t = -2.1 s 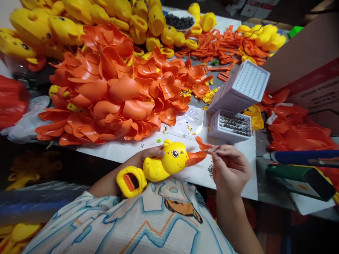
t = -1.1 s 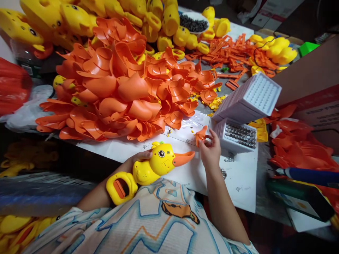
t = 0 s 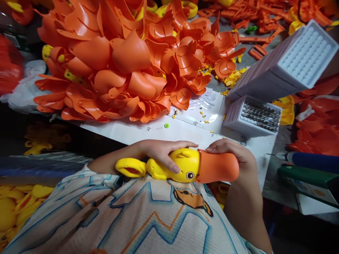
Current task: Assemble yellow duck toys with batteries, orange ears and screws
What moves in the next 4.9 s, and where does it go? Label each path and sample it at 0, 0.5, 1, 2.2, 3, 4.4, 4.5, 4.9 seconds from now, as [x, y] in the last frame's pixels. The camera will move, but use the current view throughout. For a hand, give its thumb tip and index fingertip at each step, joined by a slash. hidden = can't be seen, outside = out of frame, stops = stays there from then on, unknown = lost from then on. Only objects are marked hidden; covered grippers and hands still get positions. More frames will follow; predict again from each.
yellow duck toy: [164, 169] [168, 177] [167, 177] [168, 172] [159, 148] [160, 147] [161, 144] [163, 138]
orange beak piece: [218, 167] [226, 180] [226, 179] [224, 167] [186, 121] [186, 121] [183, 114] [176, 93]
thin white plastic stick: hidden hidden hidden hidden hidden [206, 102] [213, 101] [203, 134]
left hand: [182, 176]/[196, 147] [176, 201]/[206, 153] [176, 202]/[207, 155] [181, 192]/[196, 157] [165, 137]/[175, 133] [163, 135]/[176, 131] unknown
right hand: [209, 156]/[210, 155] [222, 161]/[215, 159] unknown

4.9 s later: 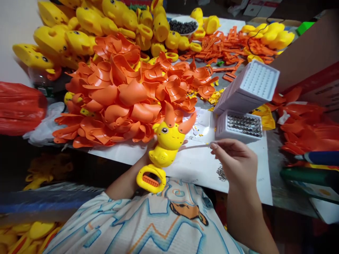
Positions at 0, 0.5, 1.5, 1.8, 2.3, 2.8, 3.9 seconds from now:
yellow duck toy: [163, 153] [195, 159] [185, 142] [185, 145] [186, 148] [187, 152] [201, 165]
orange beak piece: [169, 115] [219, 125] [198, 108] [199, 111] [202, 113] [204, 116] [208, 133]
thin white plastic stick: [197, 146] [237, 165] [226, 138] [219, 138] [220, 138] [192, 148] [193, 156]
left hand: [156, 133]/[178, 131] [200, 144]/[213, 143] [186, 126]/[197, 129] [188, 131]/[196, 130] [187, 132]/[198, 135] [190, 138]/[202, 137] [194, 153]/[200, 135]
right hand: [212, 144]/[215, 144] [218, 157]/[221, 156] [208, 135]/[215, 130] [205, 137]/[209, 135] [210, 139]/[219, 132] [206, 142]/[219, 134] [217, 159]/[224, 139]

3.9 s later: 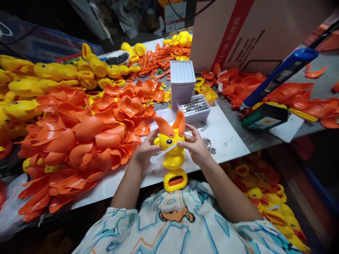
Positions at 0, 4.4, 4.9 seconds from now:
yellow duck toy: [174, 155] [183, 153] [183, 154]
orange beak piece: [165, 127] [171, 129] [172, 129]
thin white plastic stick: [164, 152] [177, 147] [178, 148]
left hand: [160, 148]/[163, 132] [181, 137]/[169, 119] [182, 137]/[171, 119]

